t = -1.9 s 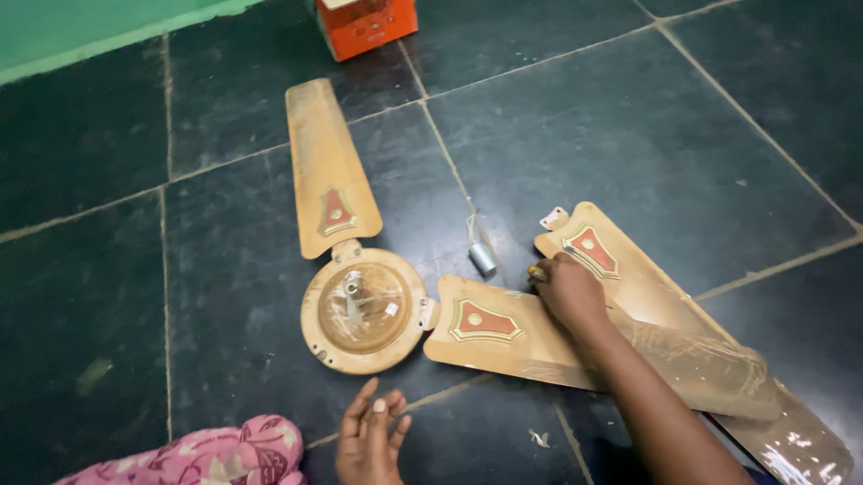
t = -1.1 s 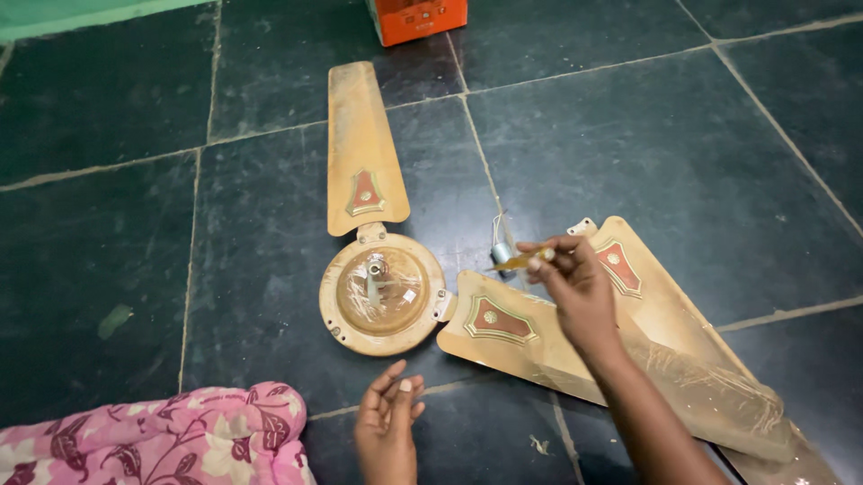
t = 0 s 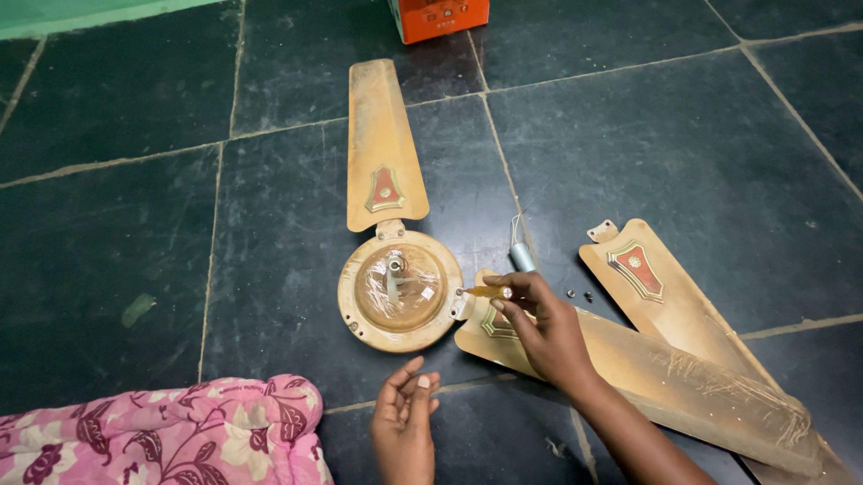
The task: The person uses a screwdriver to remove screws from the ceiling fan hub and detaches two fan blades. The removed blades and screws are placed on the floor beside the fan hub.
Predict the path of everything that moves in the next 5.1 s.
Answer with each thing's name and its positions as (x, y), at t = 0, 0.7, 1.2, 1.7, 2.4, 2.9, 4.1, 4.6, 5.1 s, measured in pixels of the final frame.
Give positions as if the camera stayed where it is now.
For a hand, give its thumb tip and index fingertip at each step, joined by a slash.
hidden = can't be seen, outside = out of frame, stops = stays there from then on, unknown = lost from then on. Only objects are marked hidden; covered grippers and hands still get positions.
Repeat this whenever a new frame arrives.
yellow-handled screwdriver: (487, 291) (491, 291) (483, 292) (469, 285) (470, 289) hidden (463, 290) (469, 288) (474, 285)
left hand: (424, 381)/(418, 364) (429, 384)/(401, 355) (446, 402)/(402, 354) stops
right hand: (502, 302)/(500, 284) (506, 303)/(509, 284) (489, 296)/(494, 286) (473, 288)/(476, 275) (478, 285)/(472, 288) (474, 299)/(484, 297) (476, 283)/(486, 282) (485, 290)/(493, 287) (474, 289)/(484, 284)

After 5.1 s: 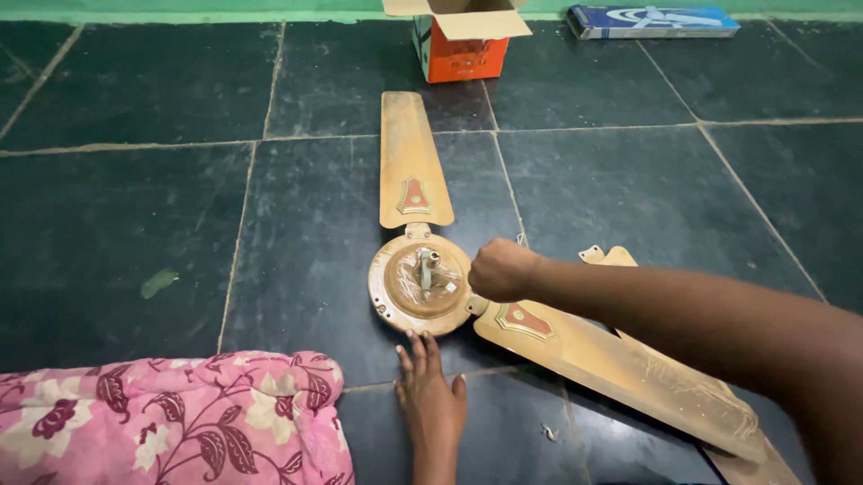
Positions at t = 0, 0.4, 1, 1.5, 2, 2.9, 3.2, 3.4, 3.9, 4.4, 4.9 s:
yellow-handled screwdriver: (486, 283) (489, 282) (484, 285) (486, 285) (488, 285) (481, 286) (481, 287) (481, 288) (537, 322) (520, 299) (523, 287)
left hand: (461, 378)/(424, 332) (461, 377)/(423, 333) (460, 381)/(424, 333) (461, 379)/(423, 331) (461, 381)/(423, 336) (461, 380)/(425, 331) (463, 379)/(427, 331) (464, 380)/(427, 332) (463, 359)/(432, 318) (467, 349)/(450, 311) (451, 352)/(439, 314)
right hand: (489, 283)/(497, 280) (492, 287)/(498, 282) (497, 288)/(502, 282) (495, 291)/(502, 291) (502, 288)/(495, 285) (496, 280)/(501, 280) (494, 291)/(501, 288) (497, 281)/(503, 278) (544, 335)/(533, 315) (538, 304)/(532, 307) (533, 304)/(530, 289)

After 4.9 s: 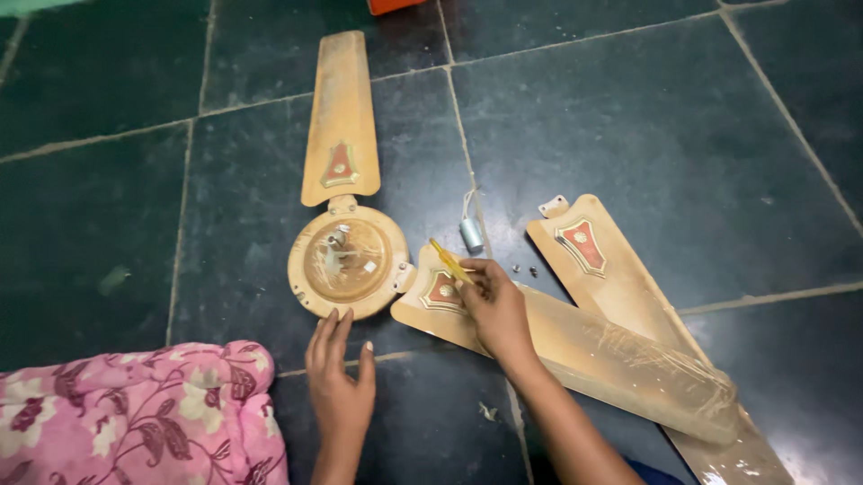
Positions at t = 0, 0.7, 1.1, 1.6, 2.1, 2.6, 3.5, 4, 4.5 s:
yellow-handled screwdriver: (453, 265) (441, 276) (438, 277) (429, 284) (427, 280) (407, 267) hidden hidden (377, 263)
left hand: (366, 347)/(347, 311) (375, 358)/(329, 323) (374, 355)/(331, 318) (375, 357)/(334, 317) (413, 313)/(404, 269) (407, 271)/(416, 231) (385, 256)/(375, 252) (380, 241)/(377, 242) (365, 249)/(359, 259)
right hand: (465, 284)/(463, 266) (457, 281)/(466, 276) (448, 289)/(464, 279) (433, 297)/(448, 287) (438, 301)/(437, 269) (449, 289)/(449, 264) (420, 363)/(437, 273) (435, 360)/(443, 271) (435, 359)/(444, 272)

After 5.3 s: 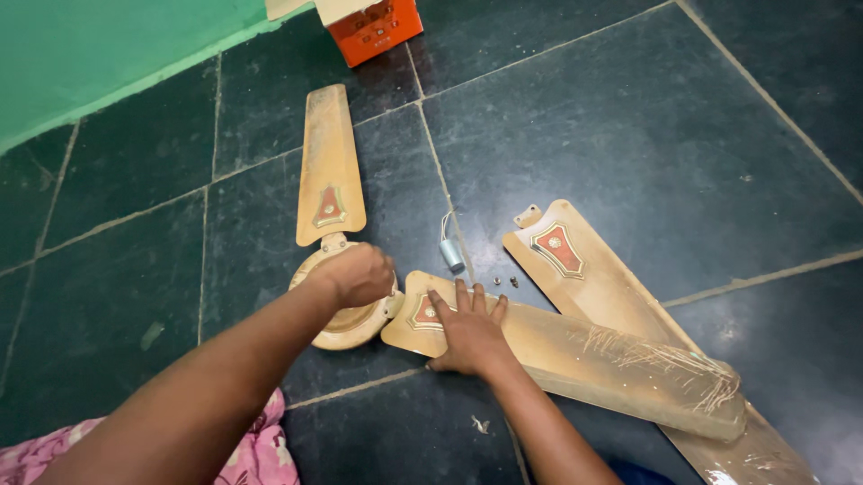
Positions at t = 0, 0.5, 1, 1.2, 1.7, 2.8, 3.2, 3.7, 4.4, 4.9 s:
yellow-handled screwdriver: hidden hidden (371, 290) (368, 296) hidden hidden hidden (386, 292) (334, 391) (424, 298)
left hand: (376, 280)/(369, 278) (377, 269)/(378, 264) (363, 284)/(361, 295) (357, 292)/(351, 304) (374, 280)/(368, 277) (386, 276)/(384, 277) (379, 278)/(370, 276) (372, 282)/(369, 277) (323, 374)/(340, 357) (383, 372)/(348, 346)

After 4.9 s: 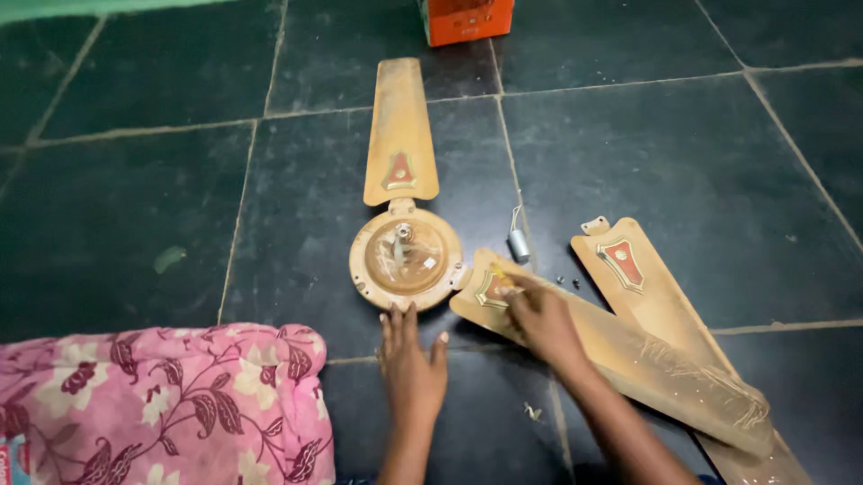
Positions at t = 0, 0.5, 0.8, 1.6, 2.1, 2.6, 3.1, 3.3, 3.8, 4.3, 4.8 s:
yellow-handled screwdriver: (502, 275) (482, 267) (478, 269) (466, 261) (475, 261) (477, 257) (472, 262) (482, 260) (491, 252) (481, 261) (477, 261)
left hand: (442, 336)/(411, 303) (457, 356)/(420, 305) stops
right hand: (502, 291)/(501, 285) (489, 284)/(486, 263) (482, 284)/(477, 268) (477, 266)/(477, 264) (484, 266)/(492, 253) (482, 259)/(492, 245) (478, 257)/(486, 252) (494, 268)/(487, 254) (493, 257)/(502, 265) (490, 259)/(498, 258) (486, 258)/(493, 250)

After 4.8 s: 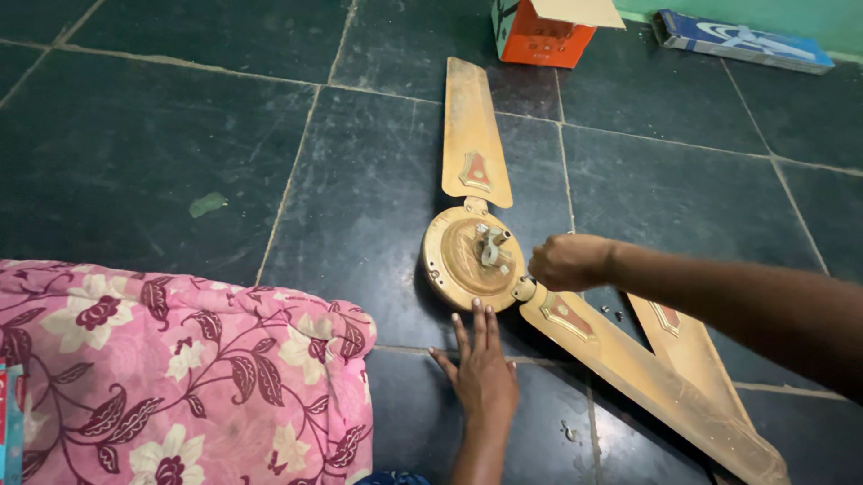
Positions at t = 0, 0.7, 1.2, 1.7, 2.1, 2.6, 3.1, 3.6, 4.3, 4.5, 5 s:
yellow-handled screwdriver: (535, 275) (542, 273) (540, 271) (536, 272) (540, 273) (542, 272) (532, 273) (542, 272) (535, 267) (533, 269) (569, 260)
right hand: (546, 273)/(555, 268) (556, 277)/(545, 272) (540, 280)/(557, 268) (548, 272)/(555, 267) (550, 282)/(549, 276) (552, 278)/(550, 280) (542, 269)/(551, 264) (556, 279)/(550, 276) (545, 272)/(553, 266) (540, 265)/(550, 263) (571, 272)/(573, 260)

